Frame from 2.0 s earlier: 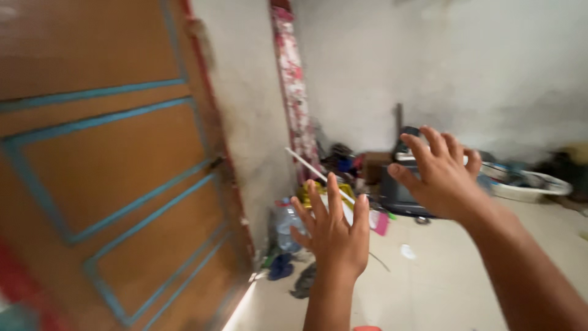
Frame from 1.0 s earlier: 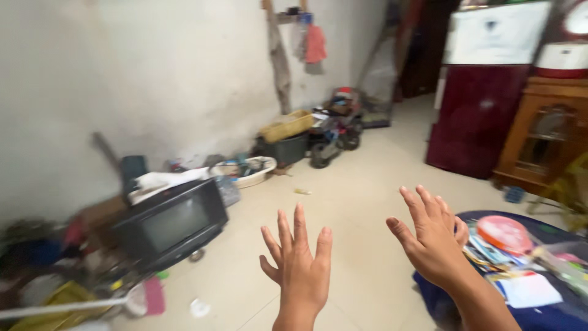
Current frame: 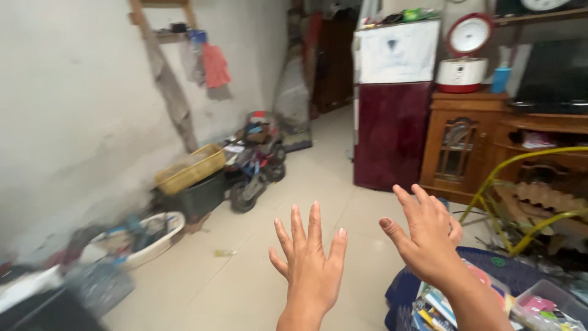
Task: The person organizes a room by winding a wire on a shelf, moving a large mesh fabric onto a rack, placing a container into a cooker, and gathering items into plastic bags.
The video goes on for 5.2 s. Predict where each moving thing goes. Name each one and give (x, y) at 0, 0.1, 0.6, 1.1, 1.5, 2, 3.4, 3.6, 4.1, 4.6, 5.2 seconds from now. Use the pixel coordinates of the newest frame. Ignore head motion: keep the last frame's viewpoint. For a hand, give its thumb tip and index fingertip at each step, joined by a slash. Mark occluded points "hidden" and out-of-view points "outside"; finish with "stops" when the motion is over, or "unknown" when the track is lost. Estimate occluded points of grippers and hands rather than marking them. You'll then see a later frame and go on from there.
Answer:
orange heart-shaped lidded container: (478, 279) (478, 279) (478, 279) hidden hidden hidden outside outside outside outside (516, 216)
left hand: (343, 235)/(315, 202) (345, 218)/(322, 188) (377, 182)/(369, 161) (437, 178)/(434, 159) (472, 181)/(477, 163) (530, 230)/(559, 219) outside outside outside (544, 312)/(527, 310) (495, 201)/(494, 205)
right hand: (384, 224)/(398, 191) (383, 212)/(399, 183) (414, 199)/(439, 180) (478, 197)/(508, 182) (514, 201)/(555, 192) (567, 279)/outside outside outside outside outside (542, 214)/(552, 230)

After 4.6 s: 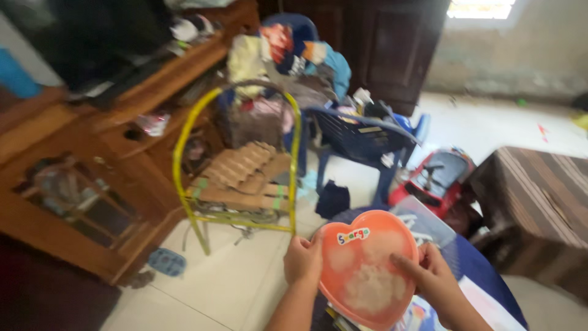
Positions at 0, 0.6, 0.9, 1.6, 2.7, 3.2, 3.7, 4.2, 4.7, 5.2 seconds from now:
orange heart-shaped lidded container: (367, 267) (233, 205) (169, 177) (115, 139) outside outside outside hidden hidden outside
left hand: (321, 234)/(309, 247) (156, 218)/(160, 221) (61, 192)/(85, 202) (42, 142)/(73, 155) outside outside outside outside unknown
right hand: (398, 256)/(407, 259) (254, 174)/(275, 178) (189, 143)/(215, 155) (128, 103)/(151, 118) outside outside outside outside outside outside

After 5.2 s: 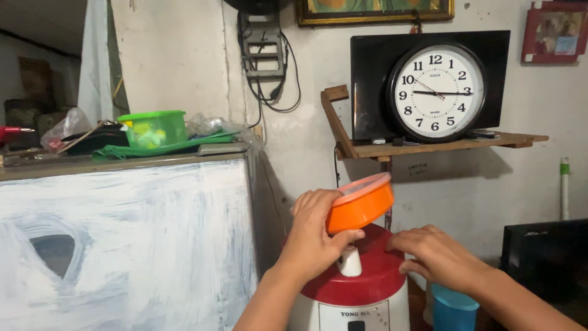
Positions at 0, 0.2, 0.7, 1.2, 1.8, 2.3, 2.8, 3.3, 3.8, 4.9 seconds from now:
orange heart-shaped lidded container: (356, 203) (331, 213) (290, 229) (260, 218) (260, 218) hidden hidden hidden hidden hidden
red rice cooker lid: (363, 271) (335, 276) (335, 276) (335, 276) (335, 276) hidden hidden hidden hidden hidden
left hand: (362, 235)/(342, 198) (341, 246)/(324, 212) (299, 269)/(291, 224) (338, 245)/(330, 189) outside unknown
right hand: (401, 271)/(386, 246) (398, 234)/(390, 230) (319, 214)/(325, 213) (377, 209)/(397, 186) unknown

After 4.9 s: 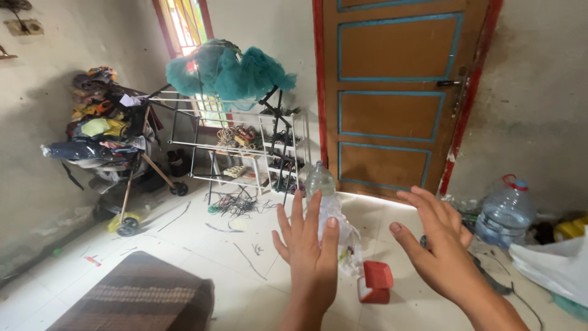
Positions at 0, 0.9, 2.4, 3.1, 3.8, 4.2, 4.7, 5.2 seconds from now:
large white plastic bag with red patch: (342, 237) (342, 237) (342, 237) (309, 238) (307, 233) (309, 234) (306, 225) (310, 225)
crumpled white plastic bag: (354, 234) (354, 234) (354, 234) (354, 234) (354, 234) (354, 234) (332, 211) (329, 218)
left hand: (332, 223)/(318, 194) (284, 141)/(273, 133) (298, 222)/(292, 213) (307, 230)/(297, 231) (296, 218)/(296, 218) (305, 242)/(304, 238) (298, 222)/(300, 221) (312, 217)/(311, 216)
right hand: (393, 231)/(401, 199) (312, 137)/(312, 120) (311, 218)/(313, 204) (321, 256)/(321, 250) (327, 226)/(327, 226) (332, 216)/(337, 206) (336, 238)/(337, 227) (321, 221)/(317, 208)

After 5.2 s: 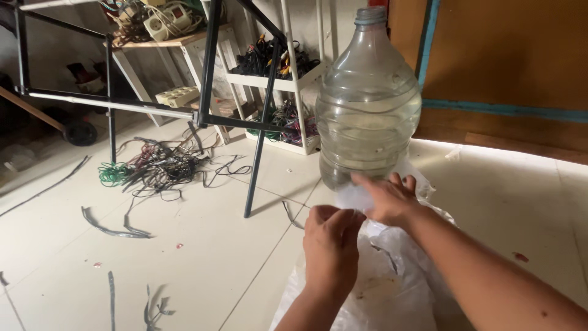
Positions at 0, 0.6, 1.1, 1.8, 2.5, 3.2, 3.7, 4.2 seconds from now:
large white plastic bag with red patch: (372, 290) outside outside outside hidden outside outside outside
crumpled white plastic bag: (395, 207) (437, 231) hidden hidden hidden hidden hidden hidden
left hand: (360, 219)/(357, 216) (336, 188)/(342, 190) (331, 261)/(358, 258) (289, 275)/(322, 236) (307, 258)/(350, 219) outside (336, 328)/(339, 290) outside
right hand: (371, 217)/(359, 180) (420, 279)/(420, 254) (532, 213)/(529, 184) (450, 235)/(443, 220) (354, 302)/(351, 280) (317, 317)/(319, 302) (386, 263)/(380, 243) (413, 290)/(393, 270)

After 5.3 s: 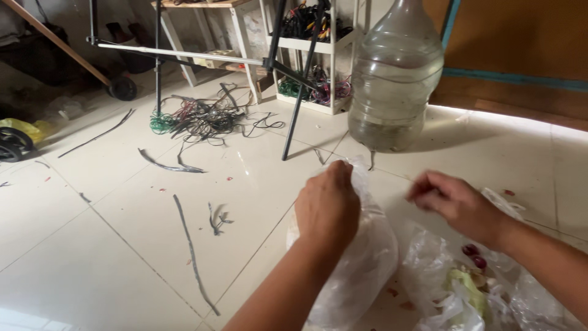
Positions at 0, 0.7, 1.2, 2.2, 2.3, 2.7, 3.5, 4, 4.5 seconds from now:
large white plastic bag with red patch: (354, 257) (345, 254) (333, 255) (331, 253) (343, 256) (373, 249) (355, 218) stops
small white plastic wrapper: (457, 308) (465, 179) (482, 184) (464, 204) (466, 163) hidden hidden hidden hidden
green chayote: (469, 287) (452, 220) (478, 220) (438, 236) stops
crumpled translucent plastic bag: (424, 267) (416, 229) (410, 193) stops
bunch of garlic and shallots: (476, 262) (476, 262) (476, 262) (476, 262) (476, 262) (476, 262) (476, 262) (476, 262) (471, 225)
left hand: (347, 167)/(348, 176) (353, 155)/(359, 165) (351, 163)/(354, 174) (365, 166)/(369, 168) (382, 161)/(386, 162) (435, 183)/(431, 181) (332, 181)/(302, 163) (469, 296)/(453, 247) (486, 315)/(439, 252)
right hand: (413, 204)/(407, 200) (457, 200)/(454, 201) (480, 199)/(477, 205) (459, 209)/(462, 201) (464, 171)/(458, 167) (332, 207)/(326, 195) (516, 268)/(510, 238) (482, 271)/(467, 234) (446, 270)/(419, 228)

